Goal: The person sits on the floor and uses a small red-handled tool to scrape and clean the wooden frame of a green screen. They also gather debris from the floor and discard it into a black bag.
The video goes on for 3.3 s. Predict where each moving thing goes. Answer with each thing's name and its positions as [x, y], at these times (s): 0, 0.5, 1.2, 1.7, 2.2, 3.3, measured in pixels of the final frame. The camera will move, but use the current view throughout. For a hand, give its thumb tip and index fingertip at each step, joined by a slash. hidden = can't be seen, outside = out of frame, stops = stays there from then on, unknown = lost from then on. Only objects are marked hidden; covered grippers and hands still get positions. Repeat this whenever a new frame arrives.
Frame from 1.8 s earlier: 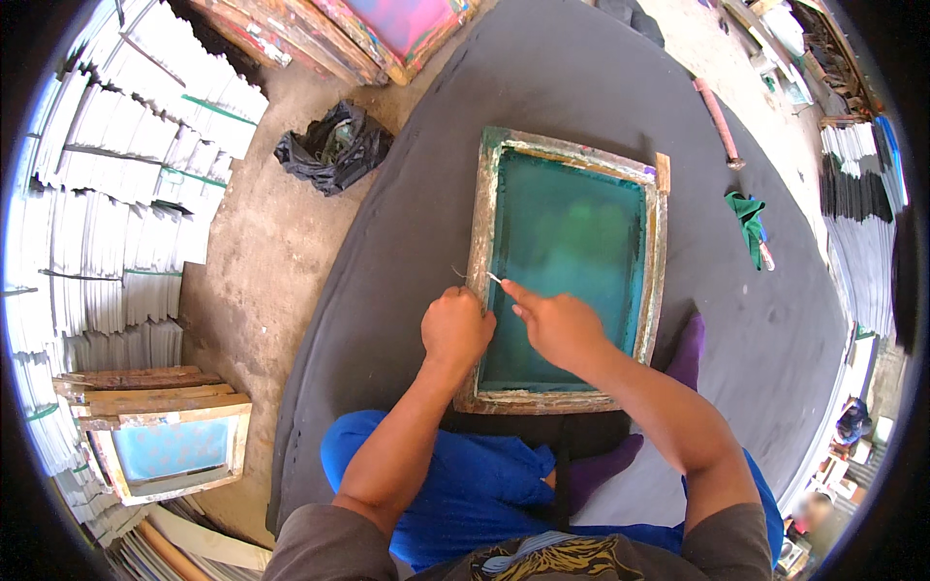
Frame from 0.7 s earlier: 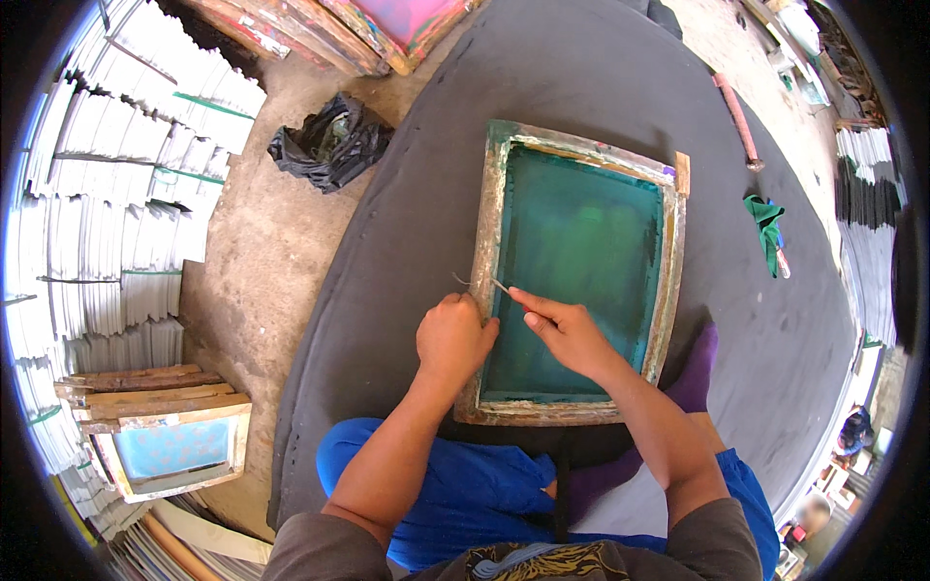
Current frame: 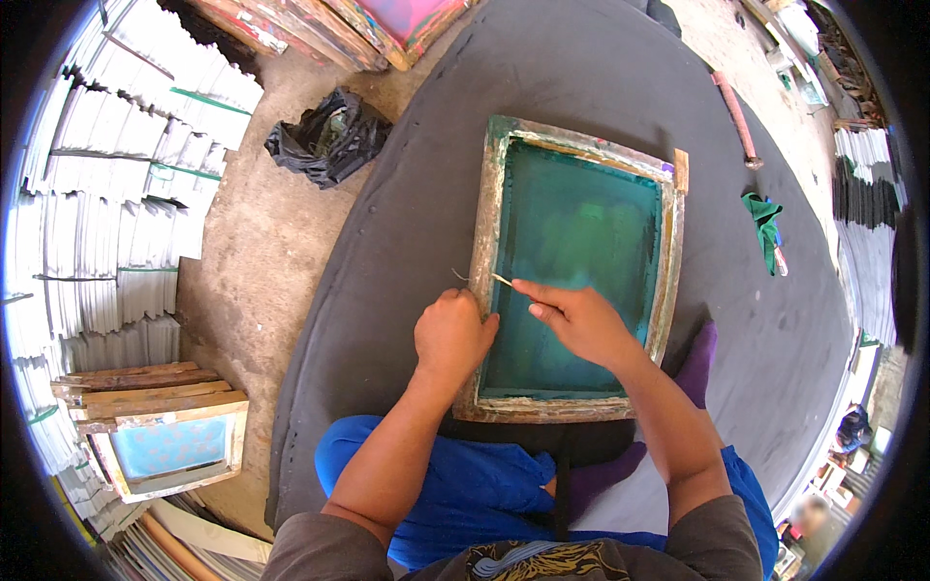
small red-handled screwdriver: [522, 289] [523, 279] [526, 276] [530, 281] [523, 283] [525, 268]
left hand: [494, 319]/[469, 313] [499, 318]/[471, 312] [495, 316]/[473, 309] [495, 312]/[473, 306] [491, 315]/[468, 310] [500, 293]/[472, 289]
right hand: [531, 310]/[516, 282] [533, 304]/[519, 273] [529, 299]/[515, 270] [528, 298]/[513, 268] [522, 295]/[508, 269] [534, 290]/[521, 262]

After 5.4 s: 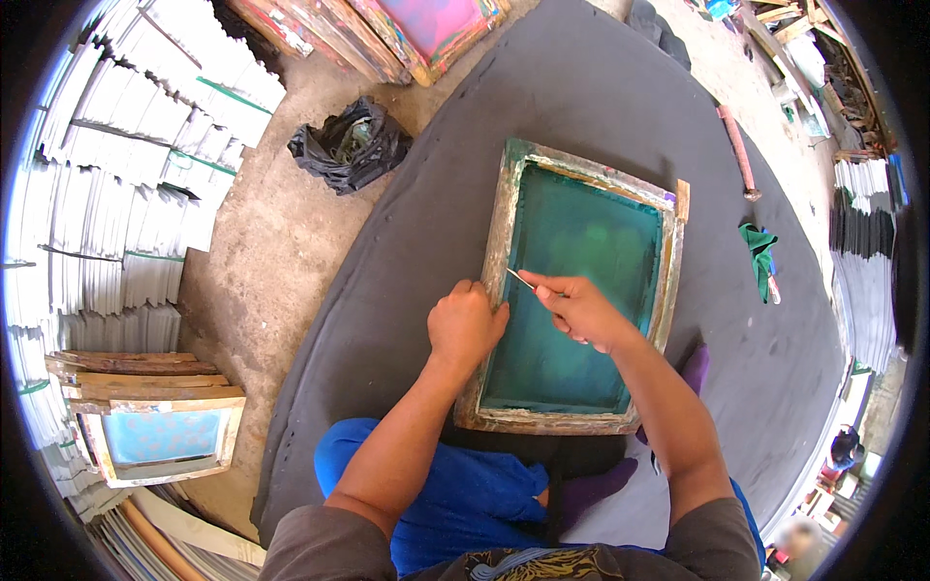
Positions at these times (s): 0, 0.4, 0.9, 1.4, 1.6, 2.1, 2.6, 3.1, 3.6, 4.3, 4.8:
small red-handled screwdriver: [535, 288] [532, 276] [527, 277] [517, 269] [534, 271] stops

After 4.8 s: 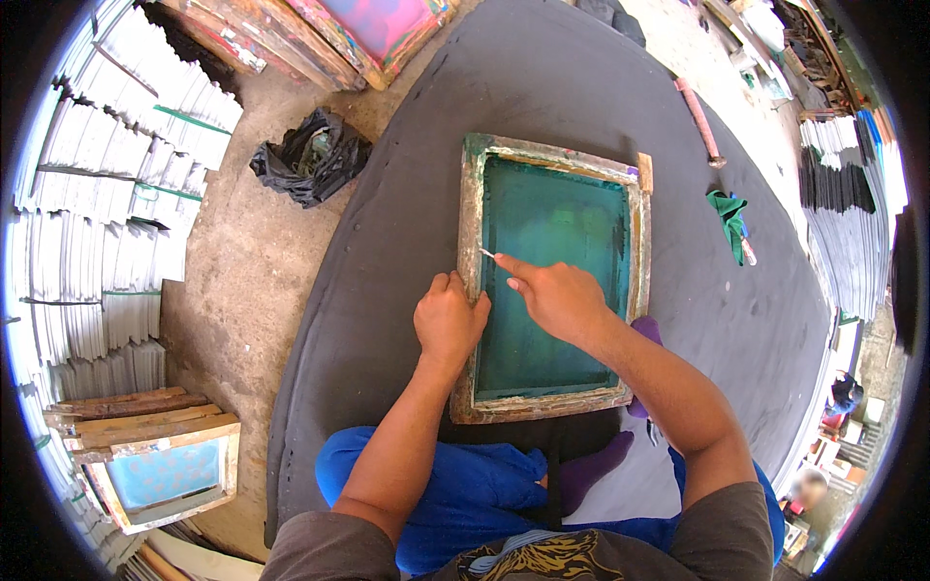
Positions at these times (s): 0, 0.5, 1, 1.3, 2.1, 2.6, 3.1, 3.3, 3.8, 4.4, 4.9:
small red-handled screwdriver: [506, 263] [504, 263] [507, 275] [506, 263] [507, 252] [509, 253] [501, 254] [511, 253] [508, 263] [516, 244] [507, 247]
left hand: [482, 296]/[458, 286] [481, 299]/[458, 283] [480, 297]/[456, 284] [481, 296]/[458, 288] [486, 298]/[460, 285] [486, 296]/[461, 285] [480, 298]/[456, 279] [482, 297]/[458, 279] [483, 297]/[461, 286] [486, 291]/[457, 269] [483, 291]/[454, 267]
right hand: [515, 285]/[504, 261] [513, 285]/[498, 263] [509, 286]/[495, 264] [510, 279]/[497, 251] [520, 272]/[502, 248] [522, 273]/[505, 249] [512, 278]/[497, 252] [515, 272]/[496, 249] [513, 274]/[494, 253] [525, 265]/[509, 239] [517, 267]/[500, 242]

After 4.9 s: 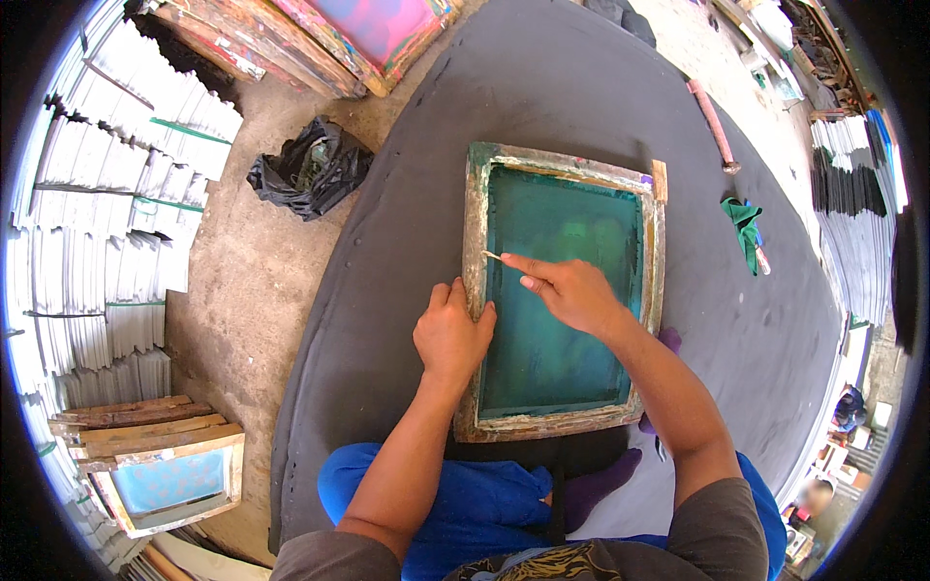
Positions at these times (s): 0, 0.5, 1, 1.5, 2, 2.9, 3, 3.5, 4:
wooden frame with green screen: [562, 289] [562, 290] [550, 294] [564, 290] [578, 279] [567, 259] [559, 259] [560, 293] [567, 302]
small red-handled screwdriver: [513, 263] [518, 251] [574, 280] [593, 280] stops
left hand: [488, 306]/[458, 281] [486, 305]/[458, 284] [479, 305]/[450, 276] [471, 382]/[442, 368] [499, 395]/[478, 376] [529, 364]/[528, 326] [551, 370]/[540, 335] [575, 379]/[574, 358] [583, 384]/[582, 361]
right hand: [523, 283]/[506, 257] [532, 274]/[520, 242] [575, 298]/[587, 278] [546, 386]/[561, 365] [601, 365]/[598, 352] [630, 324]/[664, 297] [639, 316]/[661, 288] [634, 421]/[650, 401] [628, 417]/[642, 400]

